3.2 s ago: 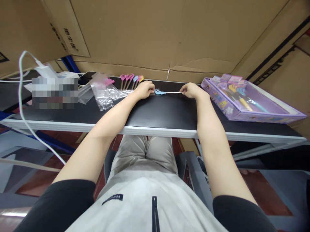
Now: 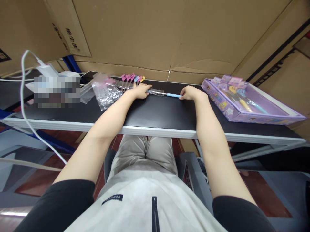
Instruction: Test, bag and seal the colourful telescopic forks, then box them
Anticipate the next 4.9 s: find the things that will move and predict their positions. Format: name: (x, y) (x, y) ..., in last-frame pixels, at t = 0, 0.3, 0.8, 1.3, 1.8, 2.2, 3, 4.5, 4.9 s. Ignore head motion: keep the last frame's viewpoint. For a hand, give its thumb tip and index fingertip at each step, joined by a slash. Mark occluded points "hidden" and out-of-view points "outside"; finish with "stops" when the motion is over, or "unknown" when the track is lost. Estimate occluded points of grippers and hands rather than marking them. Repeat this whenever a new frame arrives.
blue telescopic fork: (159, 93) (159, 94) (155, 91) (152, 91) (147, 90) (145, 90) (144, 91) (152, 92) (158, 95)
clear plastic sleeve bag: (137, 89) (137, 89) (137, 88) (137, 88) (138, 88) (139, 88) (140, 89) (150, 90) (157, 93)
left hand: (147, 93)/(152, 86) (147, 93)/(152, 87) (148, 92)/(153, 89) (149, 92)/(153, 90) (150, 92)/(154, 90) (151, 92)/(155, 91) (152, 93)/(157, 92) (156, 97)/(163, 100) (156, 100)/(166, 104)
right hand: (179, 100)/(179, 97) (178, 100)/(178, 98) (176, 96)/(174, 95) (173, 96)/(169, 95) (171, 96)/(165, 94) (170, 95)/(164, 94) (166, 98)/(163, 96) (170, 93)/(167, 93) (170, 94)/(167, 93)

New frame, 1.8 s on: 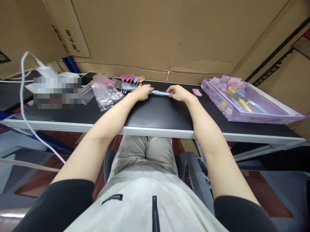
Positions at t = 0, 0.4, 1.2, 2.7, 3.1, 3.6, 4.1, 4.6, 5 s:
blue telescopic fork: (147, 91) (145, 90) (144, 91) (151, 92) (158, 95) (155, 95) (152, 95) (147, 94) (146, 94)
clear plastic sleeve bag: (138, 89) (138, 89) (139, 90) (150, 91) (157, 93) (154, 94) (153, 93) (149, 92) (149, 93)
left hand: (149, 92)/(154, 91) (150, 92)/(154, 91) (152, 94)/(157, 93) (155, 98)/(162, 100) (155, 101)/(165, 104) (159, 97)/(164, 99) (151, 100)/(162, 99) (150, 95)/(151, 93) (148, 97)/(151, 92)

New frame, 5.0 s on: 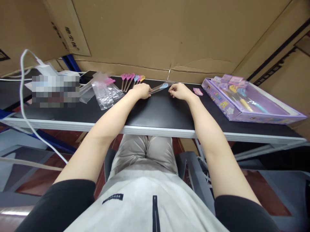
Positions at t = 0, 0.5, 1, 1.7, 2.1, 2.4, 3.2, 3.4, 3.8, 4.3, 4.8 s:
blue telescopic fork: (147, 93) (147, 91) (142, 82) (137, 87) (135, 88) stops
clear plastic sleeve bag: (150, 92) (150, 91) (145, 82) (141, 87) (140, 88) stops
left hand: (148, 96)/(152, 91) (145, 95)/(151, 91) (139, 86)/(145, 81) (132, 92)/(135, 90) (140, 89)/(140, 87) (144, 90)/(146, 88) (142, 90)/(144, 89) stops
right hand: (169, 93)/(167, 94) (170, 92)/(167, 93) (171, 91)/(168, 92) (170, 92)/(168, 92) (172, 92)/(168, 93) (171, 92)/(168, 93) (170, 93)/(167, 94) (170, 93)/(167, 94) (170, 95)/(167, 95) (179, 89)/(174, 89) (205, 90)/(204, 87)

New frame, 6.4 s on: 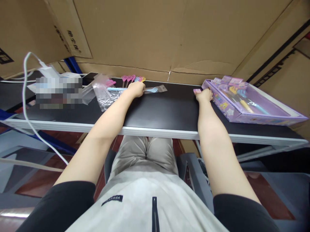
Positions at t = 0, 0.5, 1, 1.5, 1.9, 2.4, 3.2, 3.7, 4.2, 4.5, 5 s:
clear plastic sleeve bag: (138, 90) (138, 90) (138, 90) (138, 92) (139, 92) (139, 91) (139, 92) (138, 91) (138, 92) (136, 92) (133, 93)
small pink label card: (197, 92) (198, 91) (198, 87) (173, 86) (163, 89) (164, 91) (175, 82) (176, 82) (176, 82) (176, 83) (172, 85)
left hand: (142, 91)/(144, 91) (141, 91)/(144, 91) (141, 91)/(144, 91) (144, 92)/(144, 92) (144, 93)/(145, 92) (144, 93)/(145, 92) (145, 92)/(145, 91) (153, 91)/(152, 87) (167, 98)/(166, 87) (164, 97)/(163, 89) (164, 97)/(161, 88)
right hand: (195, 94)/(202, 90) (198, 94)/(204, 88) (198, 86)/(196, 87) (172, 80)/(174, 84) (162, 82)/(163, 87) (164, 86)/(164, 88) (175, 72)/(172, 79) (175, 76)/(173, 80) (174, 75)/(174, 80) (175, 77)/(173, 80) (171, 79)/(173, 83)

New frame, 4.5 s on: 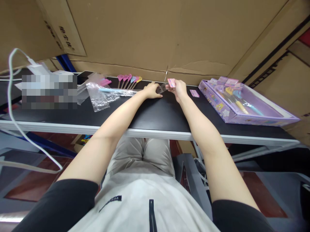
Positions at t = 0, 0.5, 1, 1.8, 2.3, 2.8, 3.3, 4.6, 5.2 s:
small pink label card: (171, 83) (168, 86) (166, 87) (165, 89) (163, 90) (162, 90) (162, 89) (161, 90) (160, 90)
right hand: (172, 77)/(170, 80) (167, 79)/(169, 83) (167, 82)/(168, 86) (166, 87)/(168, 89) (165, 88)/(166, 89) (163, 86)/(166, 87) (162, 87)/(163, 86) (162, 90)/(163, 87) (160, 88)/(164, 88)

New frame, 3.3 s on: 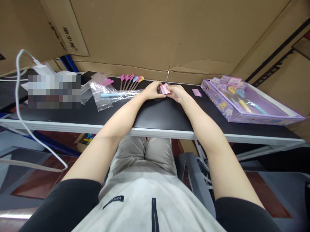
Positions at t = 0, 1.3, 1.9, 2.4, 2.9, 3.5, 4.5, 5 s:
blue telescopic fork: (129, 94) (130, 94) (130, 94) (129, 95) (129, 95) (143, 96) (155, 99) (155, 98)
clear plastic sleeve bag: (133, 94) (133, 94) (133, 94) (133, 95) (133, 95) (146, 95) (155, 98) (155, 98)
small pink label card: (165, 89) (163, 90) (162, 90) (161, 90) (161, 91) (171, 89) (159, 81) (158, 81)
left hand: (165, 98)/(163, 88) (166, 99)/(163, 88) (164, 98)/(163, 88) (164, 98)/(162, 87) (164, 99)/(161, 83) (148, 94)/(146, 93) (155, 94)/(151, 95) (153, 94)/(149, 94)
right hand: (165, 86)/(165, 86) (164, 89)/(166, 87) (163, 87)/(166, 87) (165, 79)/(165, 86) (163, 91)/(163, 91) (173, 90)/(174, 86) (159, 97)/(155, 94) (158, 97)/(155, 91)

